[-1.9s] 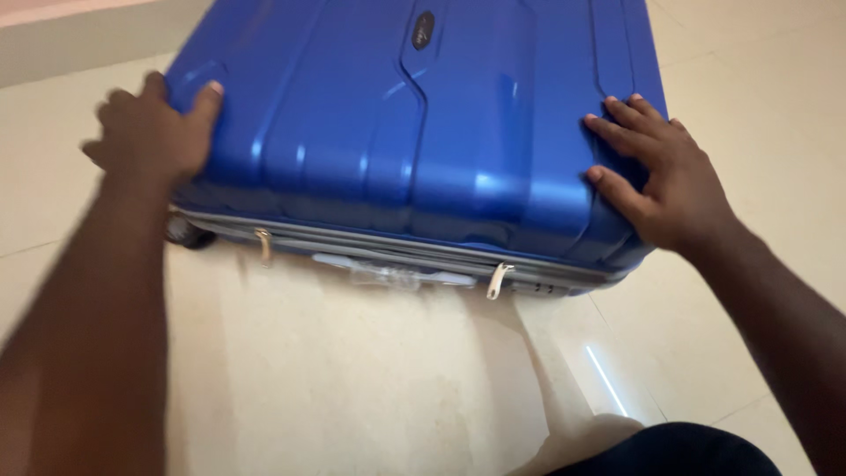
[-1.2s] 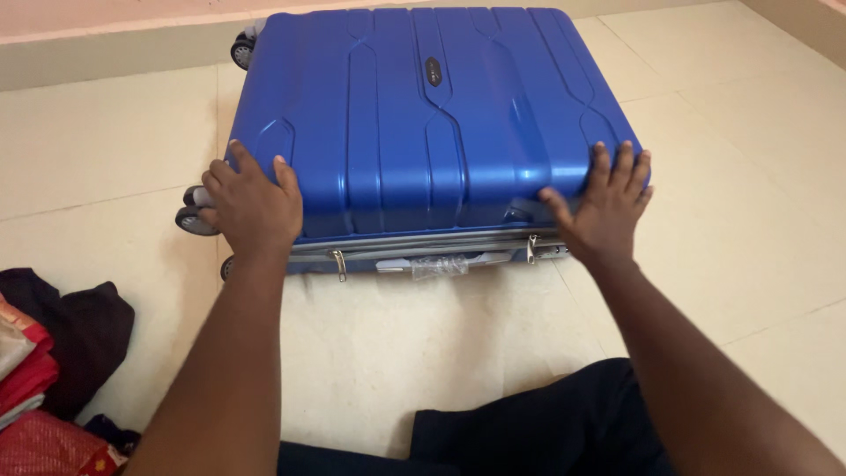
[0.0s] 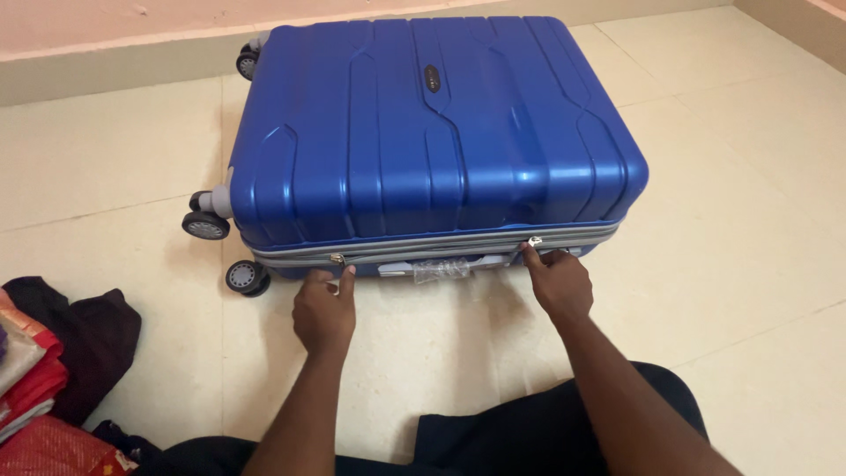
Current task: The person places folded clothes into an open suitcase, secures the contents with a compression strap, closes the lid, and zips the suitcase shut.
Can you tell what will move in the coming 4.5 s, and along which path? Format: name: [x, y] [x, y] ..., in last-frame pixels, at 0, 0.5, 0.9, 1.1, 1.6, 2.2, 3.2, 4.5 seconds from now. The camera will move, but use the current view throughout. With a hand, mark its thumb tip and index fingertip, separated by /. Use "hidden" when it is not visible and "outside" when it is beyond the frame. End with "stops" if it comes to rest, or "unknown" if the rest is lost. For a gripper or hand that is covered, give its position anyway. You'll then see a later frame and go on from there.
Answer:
silver zipper pull: [338, 262] [338, 257] [347, 259] [354, 262] [375, 259] [368, 253] [434, 251] [435, 249]
silver zipper pull: [533, 245] [531, 242] [504, 245] [499, 247] [507, 253] [507, 253] [507, 253] [450, 252]
left hand: [351, 271]/[335, 280] [354, 266]/[350, 275] [358, 273]/[357, 286] [365, 274]/[360, 281] [382, 284]/[380, 281] [349, 259]/[351, 271] [363, 258]/[381, 275] [444, 270]/[445, 281]
right hand: [527, 248]/[539, 267] [527, 250]/[533, 259] [504, 252]/[505, 263] [498, 253]/[502, 264] [382, 265]/[391, 279] [377, 264]/[389, 269] [444, 266]/[453, 276] [453, 269]/[460, 277]

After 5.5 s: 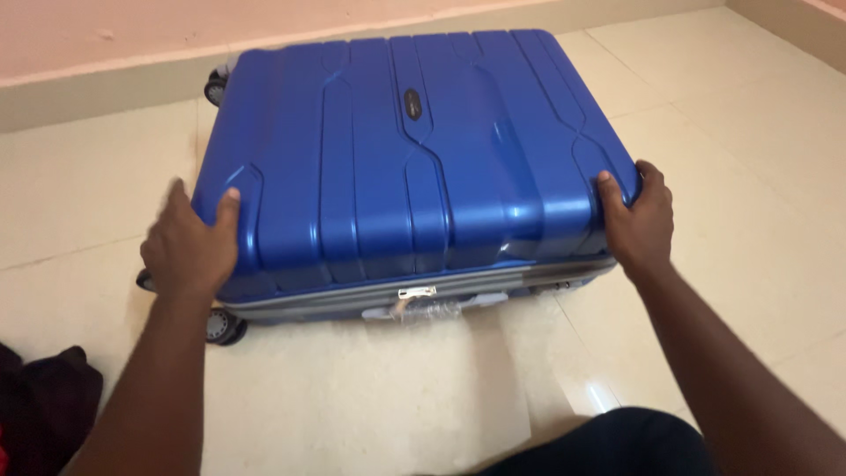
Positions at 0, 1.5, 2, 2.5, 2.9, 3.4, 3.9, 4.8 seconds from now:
left hand: [238, 191]/[194, 175] [224, 211]/[197, 189] [231, 216]/[203, 195] [249, 236]/[209, 202] [298, 247]/[283, 190] [216, 221]/[219, 170] [258, 220]/[228, 178] [326, 192]/[287, 141]
right hand: [608, 174]/[647, 161] [643, 165]/[634, 170] [640, 161]/[663, 161] [622, 171]/[663, 149] [624, 157]/[667, 156] [566, 198]/[630, 177] [583, 173]/[627, 144] [504, 174]/[531, 124]

